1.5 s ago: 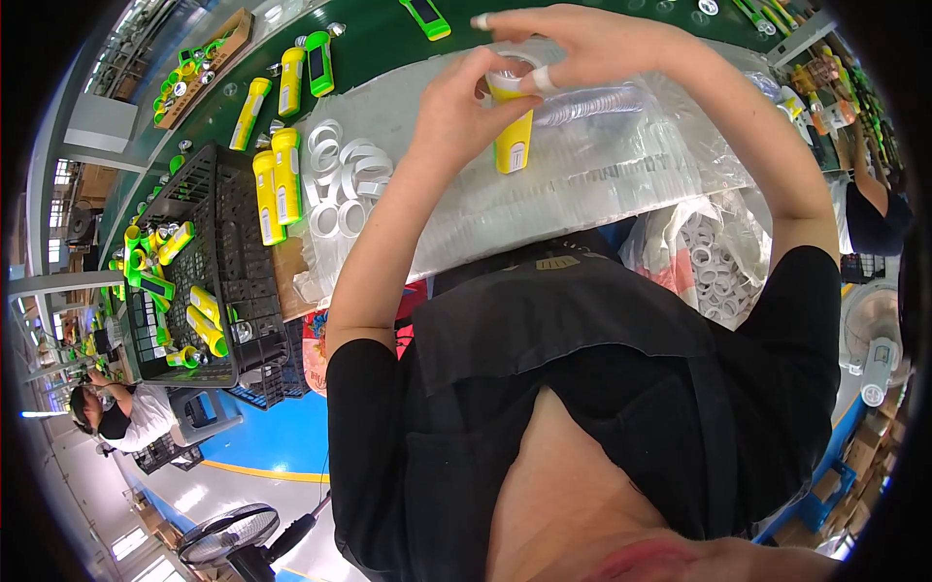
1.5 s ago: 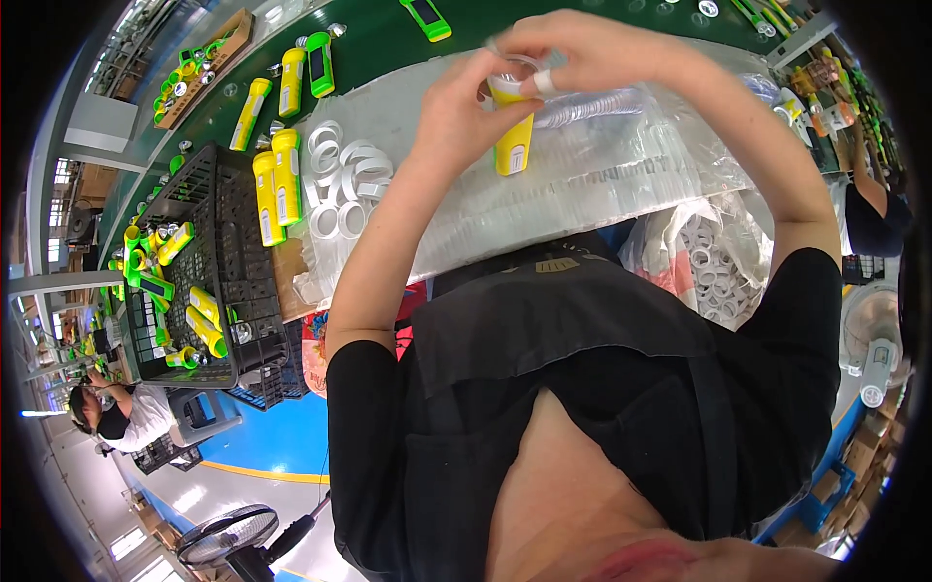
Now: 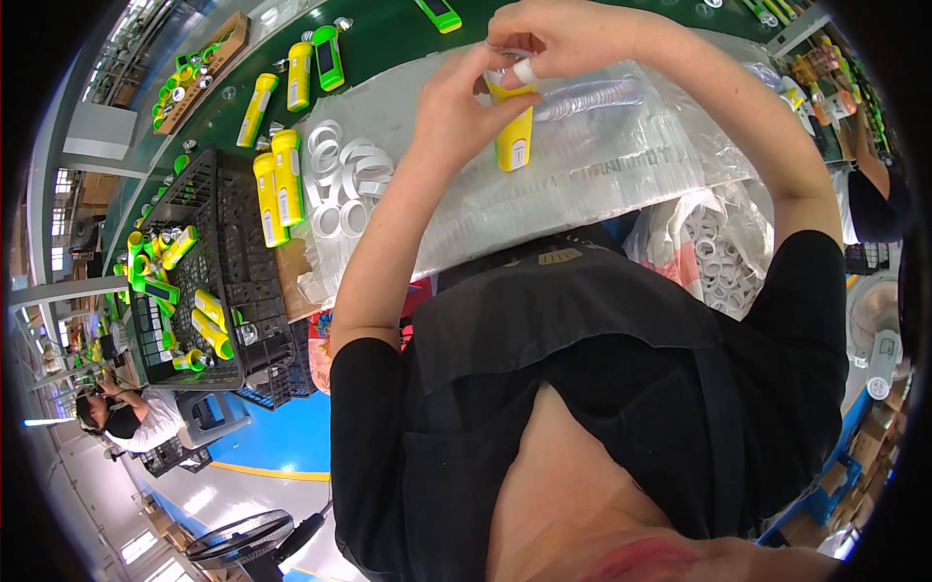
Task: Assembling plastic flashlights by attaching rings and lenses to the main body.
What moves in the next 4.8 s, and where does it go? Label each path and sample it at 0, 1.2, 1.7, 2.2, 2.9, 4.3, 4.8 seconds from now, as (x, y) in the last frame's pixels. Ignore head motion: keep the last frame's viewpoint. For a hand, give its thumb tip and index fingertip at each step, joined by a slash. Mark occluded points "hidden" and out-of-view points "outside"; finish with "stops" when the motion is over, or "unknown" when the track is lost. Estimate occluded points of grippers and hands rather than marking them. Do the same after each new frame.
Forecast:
yellow and green flashlight: (513, 124) (491, 121) (439, 42) outside hidden hidden outside
yellow and green flashlight: (437, 10) (437, 10) (437, 10) (502, 0) (538, 160) (497, 165) (469, 113)
white plastic ring: (510, 65) (467, 89) (380, 21) hidden hidden hidden outside
left hand: (537, 100)/(510, 69) (511, 88)/(473, 77) (403, 14)/outside (441, 15)/(427, 8) (505, 94)/(530, 90) (458, 124)/(482, 97) (347, 153)/(309, 142)
right hand: (512, 83)/(518, 53) (470, 145)/(488, 117) (442, 14)/(424, 42) outside (501, 117)/(487, 113) (468, 118)/(449, 118) (443, 91)/(432, 75)

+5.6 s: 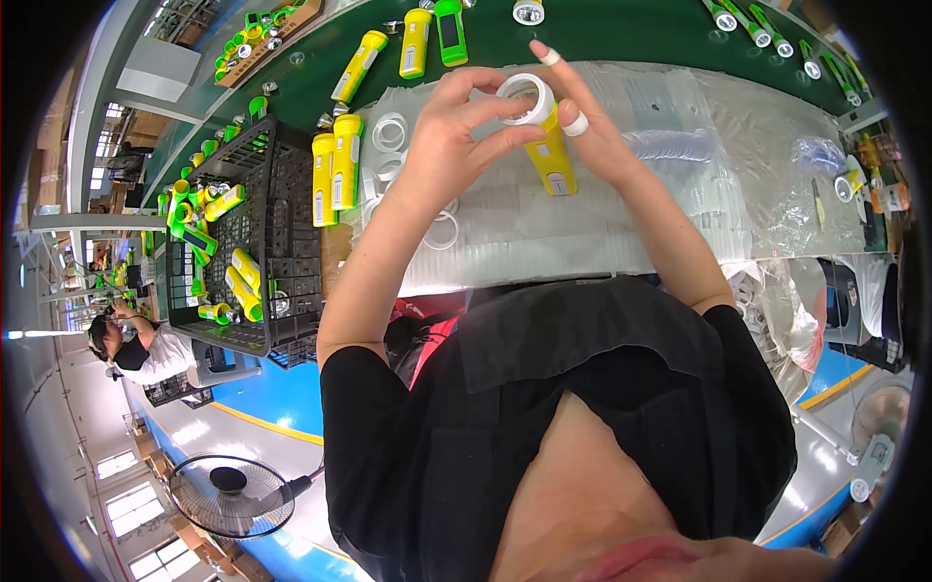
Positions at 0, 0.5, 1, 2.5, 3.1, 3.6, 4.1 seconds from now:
yellow and green flashlight: (548, 145) (564, 155) (566, 157) outside (664, 6) stops
yellow and green flashlight: (451, 31) (451, 31) (451, 31) (470, 22) (599, 159) (591, 247) (660, 222)
white plastic ring: (524, 100) (570, 110) (580, 105) (664, 11) stops
clear plastic lens: (530, 105) (573, 103) (585, 98) hidden (662, 2) hidden hidden
left hand: (532, 135)/(528, 104) (587, 142)/(566, 104) (597, 143)/(577, 106) (503, 55)/(490, 35) (541, 108)/(531, 92) (570, 152)/(599, 166) (612, 150)/(598, 109)
right hand: (543, 104)/(526, 58) (594, 129)/(576, 95) (584, 127)/(592, 89) outside (596, 109)/(572, 107) (578, 194)/(553, 175) (673, 158)/(650, 142)

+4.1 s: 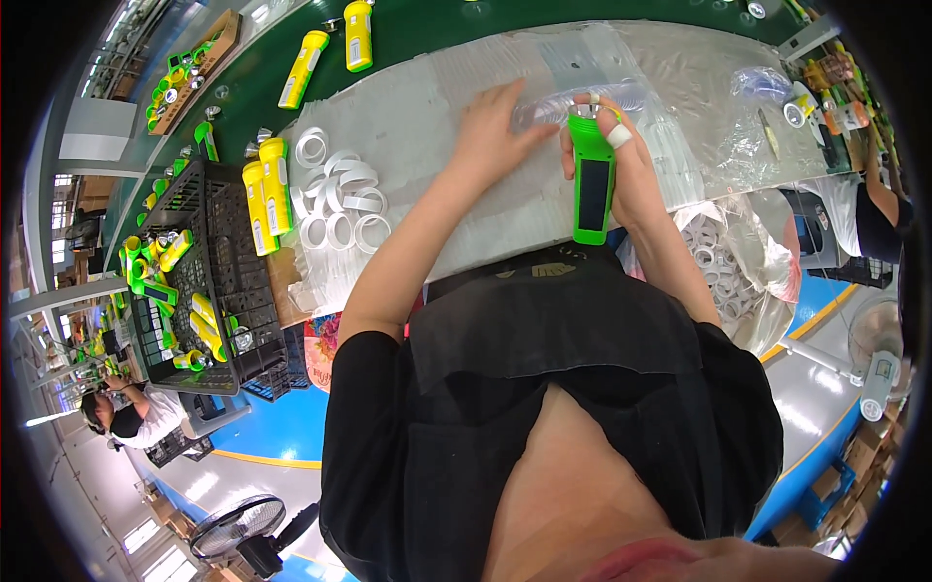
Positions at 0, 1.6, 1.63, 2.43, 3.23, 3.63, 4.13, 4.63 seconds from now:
yellow and green flashlight: (591, 178) (449, 122) (451, 122) (458, 125) (472, 131) (465, 128) (486, 202) (444, 50)
white plastic ring: hidden (335, 89) (348, 79) (447, 78) (461, 72) (454, 70) (468, 193) (403, 18)
clear plastic lens: (524, 111) (430, 87) (432, 86) (446, 79) (450, 71) (452, 68) (488, 205) (406, 23)
left hand: (540, 116)/(520, 78) (342, 108)/(327, 84) (354, 105)/(338, 82) (456, 118)/(444, 79) (487, 102)/(459, 73) (480, 97)/(449, 70) (490, 208)/(497, 109) (385, 3)/outside
right hand: (601, 110)/(575, 99) (422, 96)/(410, 78) (421, 98)/(409, 79) (467, 93)/(439, 57) (449, 84)/(487, 40) (456, 100)/(462, 51) (499, 198)/(458, 168) (455, 40)/(432, 108)

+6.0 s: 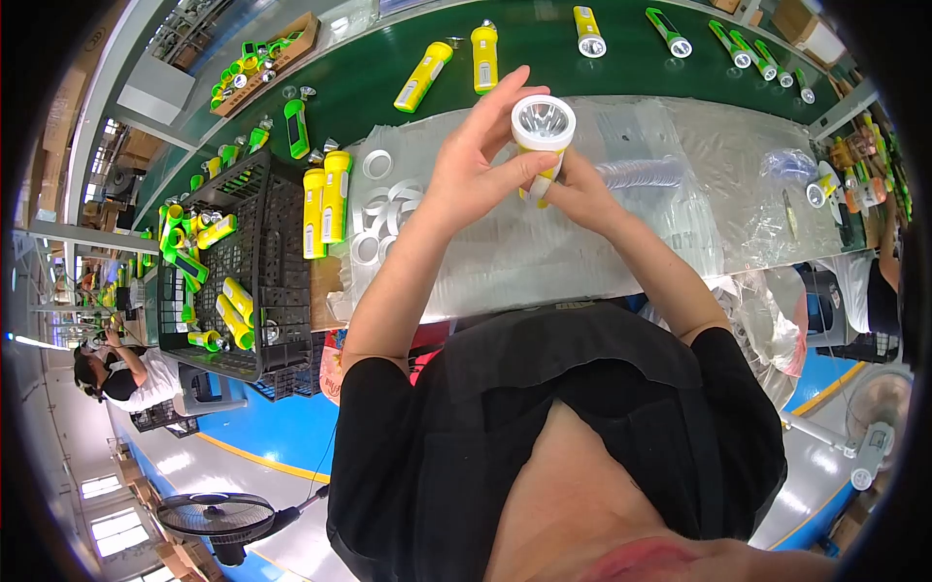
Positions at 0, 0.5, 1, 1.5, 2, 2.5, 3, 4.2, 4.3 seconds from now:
yellow and green flashlight: (540, 157) (554, 99) (541, 67) (557, 35) stops
yellow and green flashlight: (485, 60) (485, 60) (485, 60) (500, 62) (564, 202) (560, 242) (585, 262) (517, 217) (515, 205)
white plastic ring: (543, 122) (534, 50) (541, 54) (560, 44) stops
clear plastic lens: (543, 118) (532, 44) (541, 53) (560, 44) stops
left hand: (551, 160)/(525, 70) (521, 97)/(506, 44) (525, 78)/(521, 30) (516, 91)/(511, 69) (538, 185)/(527, 144) (518, 170)/(537, 158) (572, 202)/(598, 191) (483, 172)/(494, 141) (477, 164)/(484, 129)
right hand: (522, 178)/(522, 143) (558, 100)/(531, 106) (538, 95)/(520, 65) (570, 45)/(556, 33) (554, 140)/(544, 142) (541, 235)/(532, 187) (578, 207)/(563, 192) (498, 171)/(483, 159) (497, 164)/(483, 150)

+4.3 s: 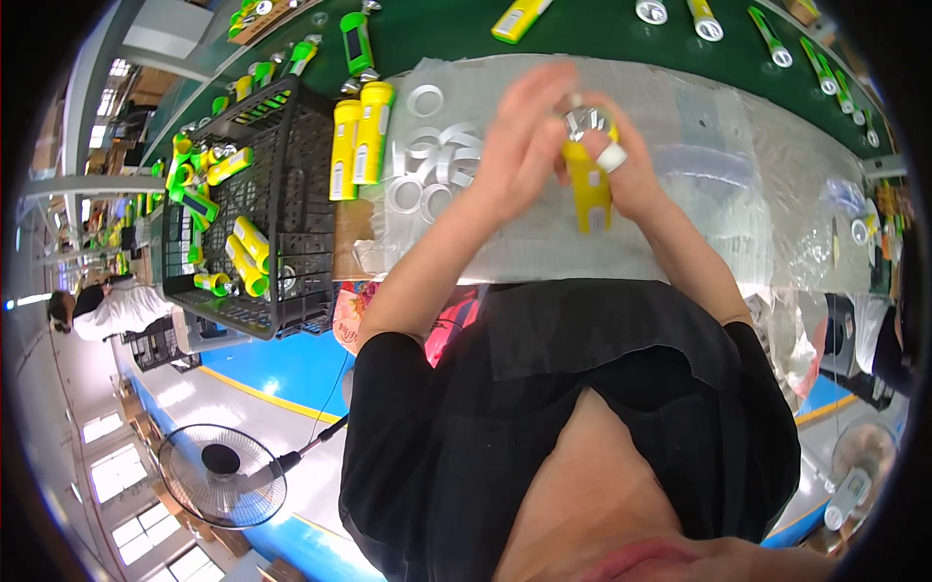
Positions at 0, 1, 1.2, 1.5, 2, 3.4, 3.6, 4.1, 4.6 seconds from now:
yellow and green flashlight: (588, 175) (596, 145) (605, 148) (613, 150) (613, 153) outside outside (685, 16) (685, 16)
yellow and green flashlight: (520, 16) (520, 16) (520, 16) (520, 16) (520, 16) outside (554, 5) (627, 111) (647, 255)
white plastic ring: hidden (593, 97) (614, 104) (639, 116) (632, 109) outside outside (687, 18) (687, 18)
clear plastic lens: (585, 124) (597, 101) (614, 104) (640, 113) hidden outside outside (687, 18) (687, 18)
left hand: (558, 123)/(568, 84) (581, 132)/(584, 101) (599, 140)/(602, 102) (638, 149)/(626, 110) (642, 135)/(633, 100) (575, 19)/outside (567, 22)/outside (602, 105)/(598, 72) (618, 125)/(637, 145)
right hand: (580, 126)/(562, 107) (592, 102)/(575, 57) (615, 120)/(609, 72) (650, 127)/(629, 92) (626, 120)/(676, 97) outside outside (640, 56)/(619, 57) (626, 220)/(608, 197)

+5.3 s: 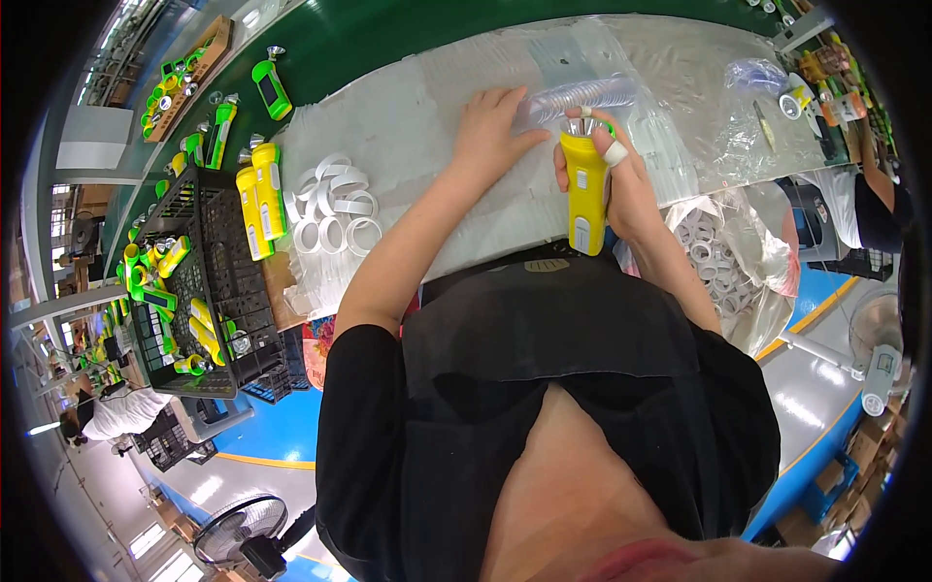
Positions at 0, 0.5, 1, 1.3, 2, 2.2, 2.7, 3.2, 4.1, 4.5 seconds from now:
yellow and green flashlight: (585, 189) (540, 197) (455, 203) (440, 128) (451, 132) (453, 132) (464, 136) (475, 137) (478, 136) (483, 133)
white plastic ring: hidden hidden hidden hidden (402, 79) (411, 89) (466, 84) (487, 77) (480, 71) (496, 70)
clear plastic lens: (524, 111) (514, 148) (448, 157) (429, 87) (435, 92) (434, 93) (465, 83) (487, 73) (493, 69) (495, 66)
left hand: (538, 125)/(521, 88) (498, 154)/(516, 113) (426, 168)/(454, 134) (341, 115)/(329, 107) (409, 99)/(394, 89) (433, 123)/(416, 95) (480, 126)/(463, 83) (509, 119)/(483, 83) (507, 108)/(477, 76) (522, 125)/(479, 32)
right hand: (596, 125)/(564, 111) (520, 152)/(496, 138) (439, 165)/(422, 132) (423, 105)/(403, 84) (420, 109)/(411, 86) (425, 111)/(410, 84) (485, 98)/(462, 57) (495, 109)/(500, 70) (478, 87)/(499, 41) (488, 86)/(510, 51)

